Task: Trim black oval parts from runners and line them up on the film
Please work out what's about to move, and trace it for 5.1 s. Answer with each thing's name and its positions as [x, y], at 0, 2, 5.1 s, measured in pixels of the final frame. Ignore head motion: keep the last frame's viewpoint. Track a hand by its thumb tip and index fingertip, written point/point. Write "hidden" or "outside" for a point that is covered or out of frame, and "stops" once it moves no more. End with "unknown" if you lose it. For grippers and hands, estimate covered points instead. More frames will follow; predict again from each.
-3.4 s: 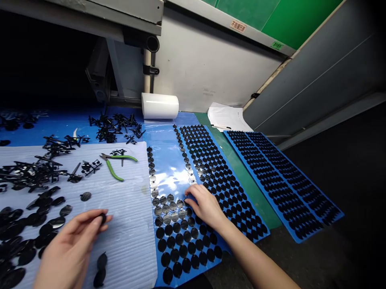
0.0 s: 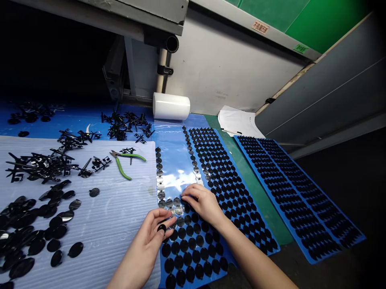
black oval part: [162, 230] [131, 234] hidden
left hand: [166, 221]/[168, 214] [133, 239]/[132, 229] unknown

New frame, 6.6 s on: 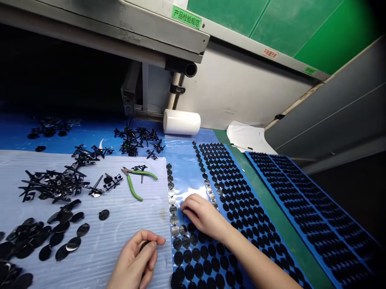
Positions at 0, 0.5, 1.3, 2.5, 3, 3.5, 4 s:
black oval part: hidden hidden [155, 242] [169, 235] [168, 225] [178, 200] [178, 199]
black oval part: hidden hidden hidden hidden [165, 248] [163, 240] [170, 239]
left hand: [158, 237]/[158, 243] [163, 236]/[161, 240] [169, 233]/[164, 234] [174, 230]/[176, 234] [171, 224]/[174, 228] [169, 245]/[171, 234] [173, 225]/[177, 237]
right hand: [187, 209]/[183, 212] [182, 216]/[180, 216] [182, 213]/[179, 214] [182, 204]/[180, 205] [173, 232]/[173, 223] [181, 195]/[180, 196] [178, 195]/[177, 197]

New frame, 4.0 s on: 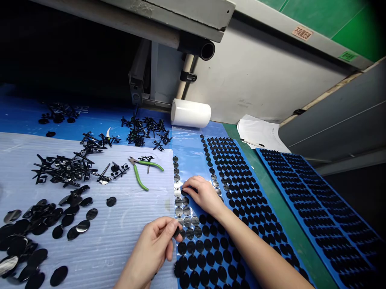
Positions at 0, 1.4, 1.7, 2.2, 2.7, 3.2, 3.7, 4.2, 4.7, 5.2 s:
black oval part: [176, 231] [184, 183] stops
black oval part: hidden [155, 207] [160, 209] [168, 204] [184, 176] [183, 176] [183, 175] [183, 175] [183, 175] [186, 172]
black oval part: hidden [148, 212] [148, 213] [155, 211] [152, 213] [160, 210] [177, 191] hidden hidden hidden
black oval part: hidden [144, 249] [147, 248] [158, 237] [158, 236] [158, 236] [166, 209] hidden hidden hidden
left hand: [179, 218]/[182, 229] [151, 209]/[152, 200] [160, 209]/[158, 201] [170, 203]/[164, 196] [166, 203]/[165, 211] [166, 208]/[173, 204] [168, 203]/[177, 193] [176, 215]/[182, 200] [179, 206]/[186, 202] [178, 201]/[188, 190]
right hand: [184, 188]/[183, 190] [184, 180]/[183, 182] [183, 181]/[182, 182] [173, 200]/[171, 196] [184, 173]/[184, 173] [183, 174]/[182, 174] [181, 187]/[178, 187] [176, 221]/[176, 218] [187, 174]/[184, 173] [186, 170]/[184, 172]

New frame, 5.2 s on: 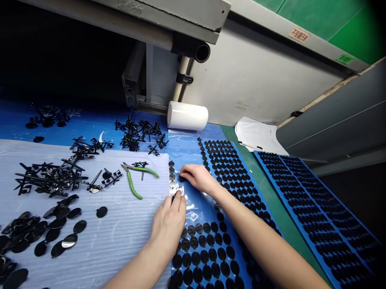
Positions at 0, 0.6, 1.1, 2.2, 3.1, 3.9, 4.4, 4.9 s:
black oval part: [182, 178] [179, 182] [179, 184] [179, 183] hidden [179, 190] stops
left hand: [172, 211]/[184, 197] [171, 211]/[184, 198] [171, 212]/[183, 198] [170, 202]/[178, 195] [170, 230]/[174, 217] outside/[189, 251] [185, 286]/[180, 244] [152, 261]/[153, 257]
right hand: [181, 176]/[179, 178] [180, 179]/[179, 179] [179, 180]/[179, 180] [181, 179]/[180, 179] [182, 213]/[178, 213] outside [190, 280]/[186, 278] [194, 216]/[191, 217]

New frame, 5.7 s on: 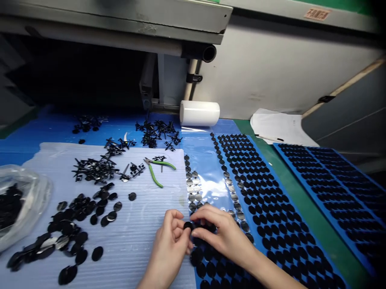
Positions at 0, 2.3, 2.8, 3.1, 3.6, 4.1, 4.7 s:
black oval part: [188, 226] [225, 203] [223, 204] [223, 204] hidden hidden hidden
black oval part: hidden hidden hidden hidden [195, 239] [204, 240] [226, 205]
right hand: [196, 227]/[193, 221] [226, 201]/[221, 201] [223, 202]/[219, 202] [223, 203]/[219, 203] [213, 221]/[207, 220] [209, 238]/[199, 230] [231, 210]/[228, 209]

